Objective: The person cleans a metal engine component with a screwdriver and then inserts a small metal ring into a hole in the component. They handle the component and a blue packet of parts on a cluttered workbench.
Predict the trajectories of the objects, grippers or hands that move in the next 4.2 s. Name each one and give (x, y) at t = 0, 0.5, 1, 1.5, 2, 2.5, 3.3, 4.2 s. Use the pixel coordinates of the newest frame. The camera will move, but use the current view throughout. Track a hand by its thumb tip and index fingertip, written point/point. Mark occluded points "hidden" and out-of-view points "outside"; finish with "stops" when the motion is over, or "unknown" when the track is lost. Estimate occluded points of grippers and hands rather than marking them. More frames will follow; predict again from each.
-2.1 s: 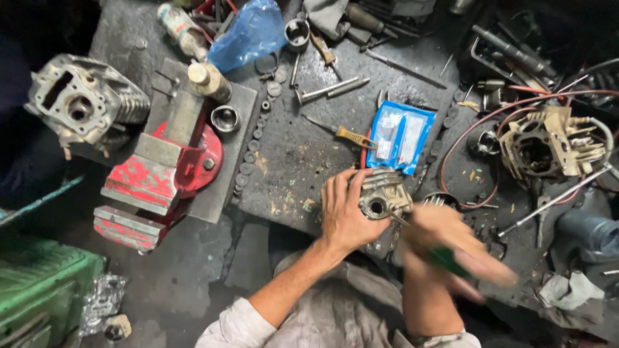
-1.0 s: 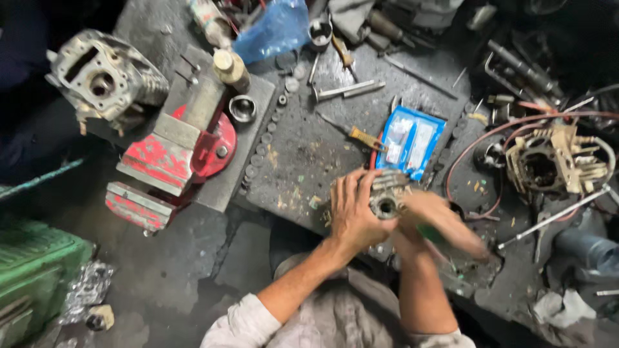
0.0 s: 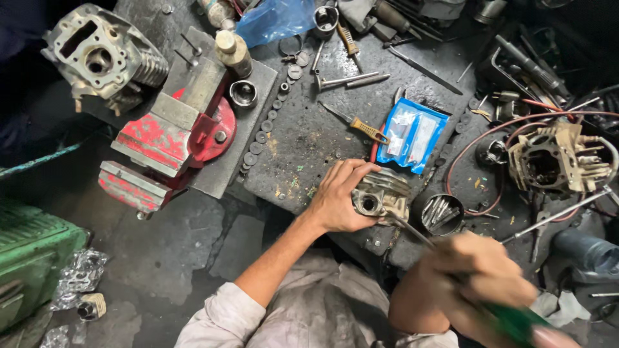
metal engine cylinder head: (381, 195) (382, 197) (383, 198) (385, 200) (389, 197) (385, 198) (387, 198) (294, 159)
green-handled screwdriver: (474, 295) (431, 252) (450, 267) (467, 292) (465, 281) (438, 261) (447, 277) (414, 251)
left hand: (380, 219)/(376, 167) (381, 219)/(377, 168) (381, 221)/(378, 170) (384, 222)/(381, 171) (386, 220)/(381, 167) (386, 221)/(382, 169) (384, 219)/(381, 167) (288, 181)/(256, 128)
right hand: (495, 324)/(482, 285) (490, 300)/(448, 259) (511, 316)/(465, 268) (497, 317)/(480, 291) (486, 314)/(473, 278) (466, 292)/(461, 267) (495, 308)/(471, 273) (455, 259)/(424, 240)

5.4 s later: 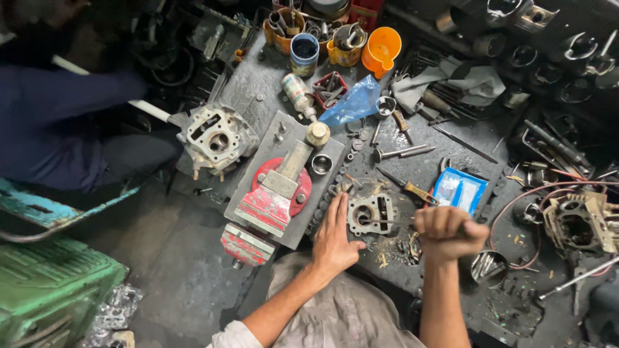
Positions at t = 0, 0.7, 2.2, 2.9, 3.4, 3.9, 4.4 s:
green-handled screwdriver: (440, 229) (429, 250) (481, 295) (392, 243) (412, 180) (416, 209) (491, 178)
right hand: (466, 222)/(447, 235) (463, 260)/(446, 261) outside/(509, 305) (409, 249)/(407, 239) (429, 170)/(417, 188) (448, 197)/(436, 203) (503, 197)/(493, 188)

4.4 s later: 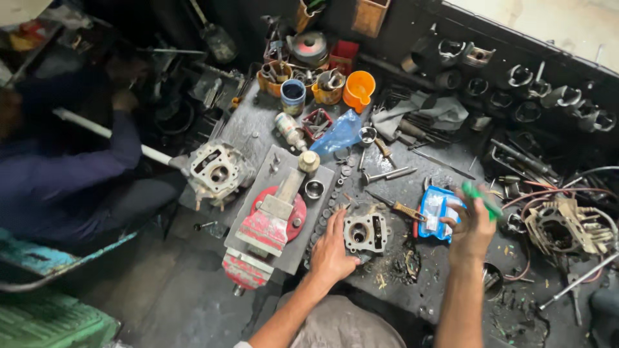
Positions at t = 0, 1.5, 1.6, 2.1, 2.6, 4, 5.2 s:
metal engine cylinder head: (365, 232) (368, 237) (366, 234) (360, 236) (360, 236) (375, 256) (389, 255)
green-handled screwdriver: (471, 193) (438, 144) stops
left hand: (359, 258)/(341, 208) (362, 262)/(345, 216) (361, 260)/(340, 220) (344, 278)/(335, 258) (326, 300)/(319, 271) (323, 260)/(328, 249) (353, 262)/(352, 251)
right hand: (477, 200)/(468, 195) (434, 299)/(420, 293) (431, 301)/(417, 295) (392, 302)/(380, 299) (339, 283)/(345, 263) (408, 255)/(410, 271) (395, 286)/(411, 261)

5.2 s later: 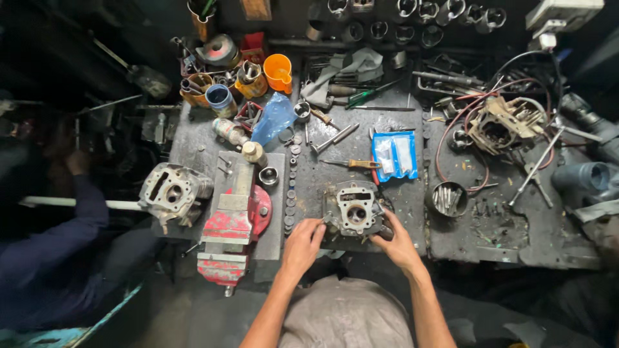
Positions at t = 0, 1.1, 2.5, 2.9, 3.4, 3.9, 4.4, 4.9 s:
metal engine cylinder head: (354, 211) (333, 223) (331, 209) (331, 209) (331, 209) (323, 212) (317, 206) (316, 212)
left hand: (324, 229)/(322, 220) (300, 199)/(300, 211) (300, 212)/(301, 199) (308, 224)/(310, 206) (309, 223)/(306, 210) (298, 195)/(297, 187) (303, 191)/(299, 187) (319, 233)/(295, 209)
right hand: (374, 238)/(382, 211) (362, 215)/(361, 204) (380, 188)/(368, 183) (379, 200)/(371, 197) (365, 221)/(364, 209) (349, 246)/(346, 237) (349, 207)/(341, 207) (354, 173)/(348, 162)

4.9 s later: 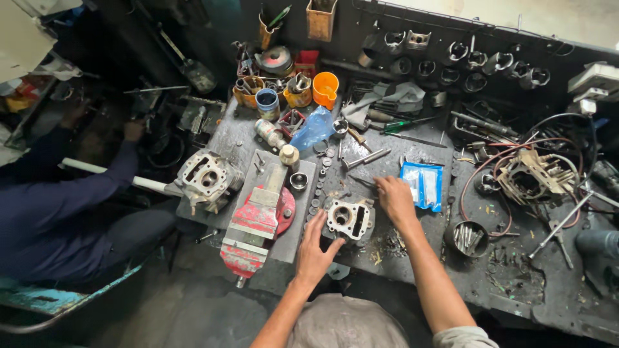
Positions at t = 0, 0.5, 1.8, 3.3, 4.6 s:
yellow-handled scraper knife: (373, 186) (374, 234) (374, 219) (371, 225) (378, 219)
right hand: (381, 191)/(377, 180) (372, 241)/(368, 231) (371, 232)/(370, 218) (371, 226)/(372, 220) (378, 228)/(378, 222)

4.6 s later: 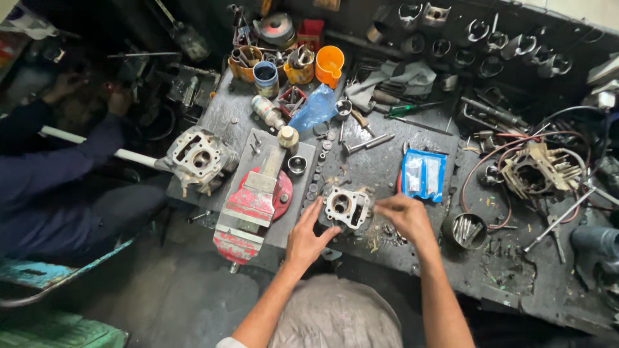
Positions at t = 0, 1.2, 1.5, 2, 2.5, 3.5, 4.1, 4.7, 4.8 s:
yellow-handled scraper knife: (378, 208) (386, 223) (390, 230) (392, 232) (388, 228) (382, 219) (381, 232) (380, 210) (378, 199)
right hand: (377, 216)/(377, 210) (383, 226)/(385, 220) (383, 228)/(386, 222) (382, 232)/(386, 227) (382, 229)/(385, 224) (370, 225)/(373, 221) (375, 230)/(377, 225) (376, 213)/(376, 207) (376, 209)/(376, 203)

